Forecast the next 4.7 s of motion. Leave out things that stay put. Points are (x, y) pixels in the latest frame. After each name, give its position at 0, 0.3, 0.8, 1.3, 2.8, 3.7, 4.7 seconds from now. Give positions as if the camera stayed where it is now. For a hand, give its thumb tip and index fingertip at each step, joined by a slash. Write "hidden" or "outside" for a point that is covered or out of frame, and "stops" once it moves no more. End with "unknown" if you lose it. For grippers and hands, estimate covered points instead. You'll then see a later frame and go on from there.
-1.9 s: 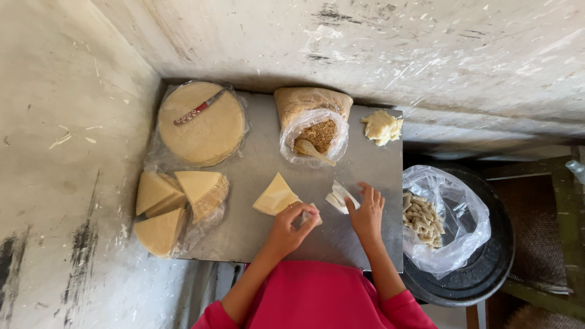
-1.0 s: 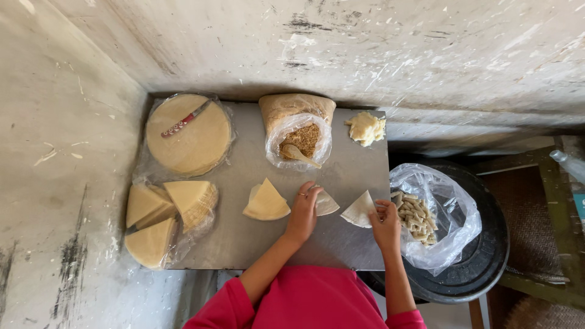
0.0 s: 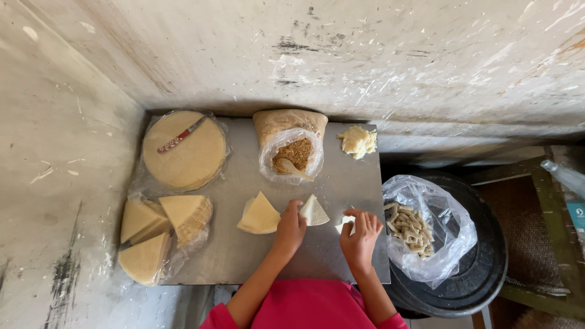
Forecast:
thin triangular pastry wrapper: (314, 212) (319, 208) (345, 184) (326, 204) (325, 210) stops
torn white pastry wrapper: (346, 224) (327, 253) (327, 253) (327, 253) (331, 234) (330, 232) (362, 234)
left hand: (304, 218)/(300, 202) (323, 216)/(317, 198) (328, 197)/(332, 189) (312, 216)/(314, 203) (325, 238)/(325, 233) (328, 233)/(325, 230) (317, 223)/(315, 223)
right hand: (350, 220)/(347, 215) (350, 218)/(348, 208) (351, 190)/(362, 178) (334, 213)/(347, 197) (346, 228)/(350, 214) (337, 230)/(340, 216) (360, 239)/(368, 221)

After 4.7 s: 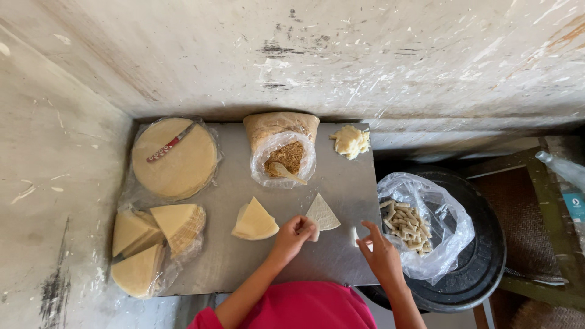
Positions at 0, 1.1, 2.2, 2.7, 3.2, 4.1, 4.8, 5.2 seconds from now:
torn white pastry wrapper: (358, 238) (352, 252) stops
left hand: (314, 227)/(312, 226) (304, 223)/(299, 208) (309, 229)/(301, 214) stops
right hand: (357, 242)/(365, 223) (325, 223)/(331, 212) (368, 169)/(362, 141) (358, 180)/(351, 169) (333, 214)/(317, 200) (351, 202)/(327, 185) (347, 216)/(326, 207) (347, 210)/(330, 197)

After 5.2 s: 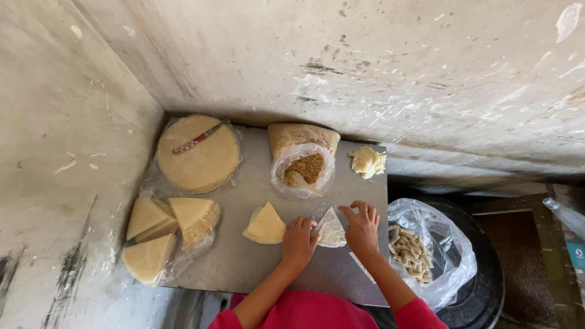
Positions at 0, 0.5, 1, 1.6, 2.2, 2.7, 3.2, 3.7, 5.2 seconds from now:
small translucent plastic spoon: (302, 182) (302, 182) (303, 181) (314, 192) (342, 238) (333, 201) (301, 179) stops
left hand: (319, 237)/(313, 225) (319, 236)/(311, 224) (320, 234)/(312, 232) (321, 238)/(314, 229) (320, 238)/(314, 229) (320, 241)/(315, 231) (319, 241)/(314, 231) (318, 247)/(321, 235) (328, 218)/(331, 208)
right hand: (358, 225)/(342, 210) (324, 203)/(335, 190) (317, 191)/(325, 180) (339, 207)/(346, 199) (364, 255)/(373, 244) (354, 222)/(368, 216) (343, 219)/(353, 203) (334, 240)/(350, 216) (339, 220)/(352, 204)

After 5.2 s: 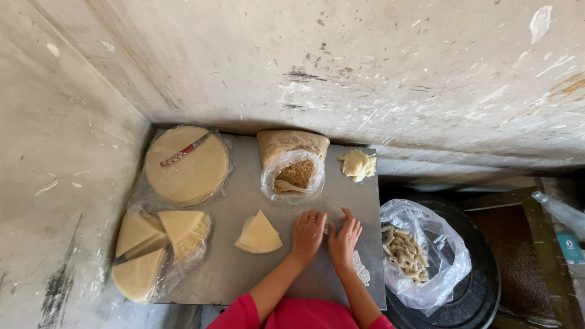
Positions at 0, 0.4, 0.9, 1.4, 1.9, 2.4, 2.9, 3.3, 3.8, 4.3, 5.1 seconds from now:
thin triangular pastry wrapper: (327, 229) (330, 222) (329, 212) hidden hidden hidden hidden hidden hidden hidden hidden
thin triangular pastry wrapper: hidden hidden (262, 230) (260, 230) (236, 225) (298, 223) (304, 233) (326, 221) (323, 238) stops
left hand: (321, 223)/(323, 213) (326, 216)/(333, 203) (274, 249)/(270, 242) (274, 247)/(269, 241) (232, 228)/(234, 228) (311, 244)/(311, 235) (296, 225)/(291, 217) (320, 222)/(316, 213) (312, 241)/(306, 233) stops
right hand: (332, 225)/(344, 208) (336, 216)/(339, 197) (334, 215)/(338, 196) (432, 255)/(452, 251) (365, 238)/(374, 223) (369, 192)/(365, 166) (365, 198)/(355, 186) (334, 222)/(338, 202) (331, 239)/(344, 216) (350, 243)/(323, 222) (352, 242)/(326, 220)

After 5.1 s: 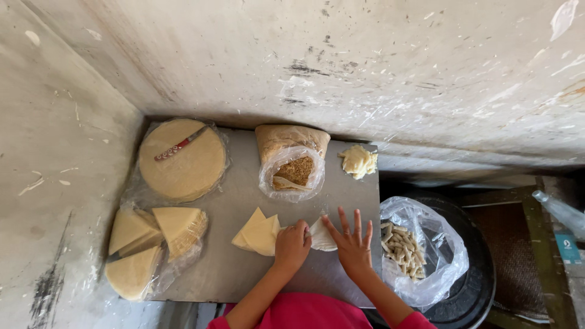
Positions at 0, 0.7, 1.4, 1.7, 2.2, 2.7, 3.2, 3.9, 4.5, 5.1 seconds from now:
torn white pastry wrapper: (354, 264) (354, 264) (354, 264) (354, 264) (354, 264) (354, 264) (354, 264) (354, 262) (353, 261) (328, 251)
small translucent plastic spoon: (289, 184) (289, 184) (289, 184) (295, 177) (291, 187) (292, 186) (333, 234) (314, 196) (294, 183) (294, 183)
left hand: (311, 237)/(306, 230) (311, 236)/(306, 230) (312, 238)/(307, 228) (312, 239)/(308, 228) (309, 239)/(307, 229) (303, 238)/(308, 230) (307, 241)/(307, 229) (308, 240)/(306, 227) (307, 239)/(306, 227) (332, 253)/(333, 244)
right hand: (351, 239)/(326, 217) (358, 239)/(333, 222) (314, 196)/(323, 181) (311, 189)/(319, 176) (307, 197)/(321, 184) (308, 197)/(321, 187) (356, 249)/(369, 237) (334, 218)/(344, 213) (360, 263)/(373, 248) (332, 257)/(339, 231)

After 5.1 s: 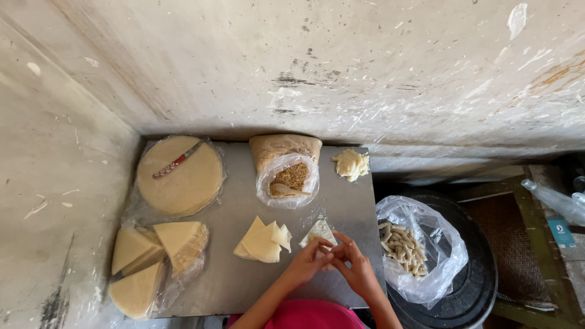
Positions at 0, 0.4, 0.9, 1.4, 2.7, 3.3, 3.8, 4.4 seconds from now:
torn white pastry wrapper: (327, 253) (322, 242) (321, 243) (320, 243) hidden hidden hidden hidden
left hand: (331, 255)/(332, 246) (313, 238)/(314, 229) (304, 241)/(303, 231) (307, 247)/(302, 240) (307, 247)/(307, 238) (310, 237)/(310, 235) (312, 238)/(310, 236) (315, 241)/(310, 235)
right hand: (331, 259)/(336, 232) (328, 238)/(334, 221) (341, 242)/(344, 232) (335, 249)/(340, 244) (326, 253)/(320, 241) (317, 252)/(315, 241) (319, 250)/(321, 237) (323, 239)/(326, 235)

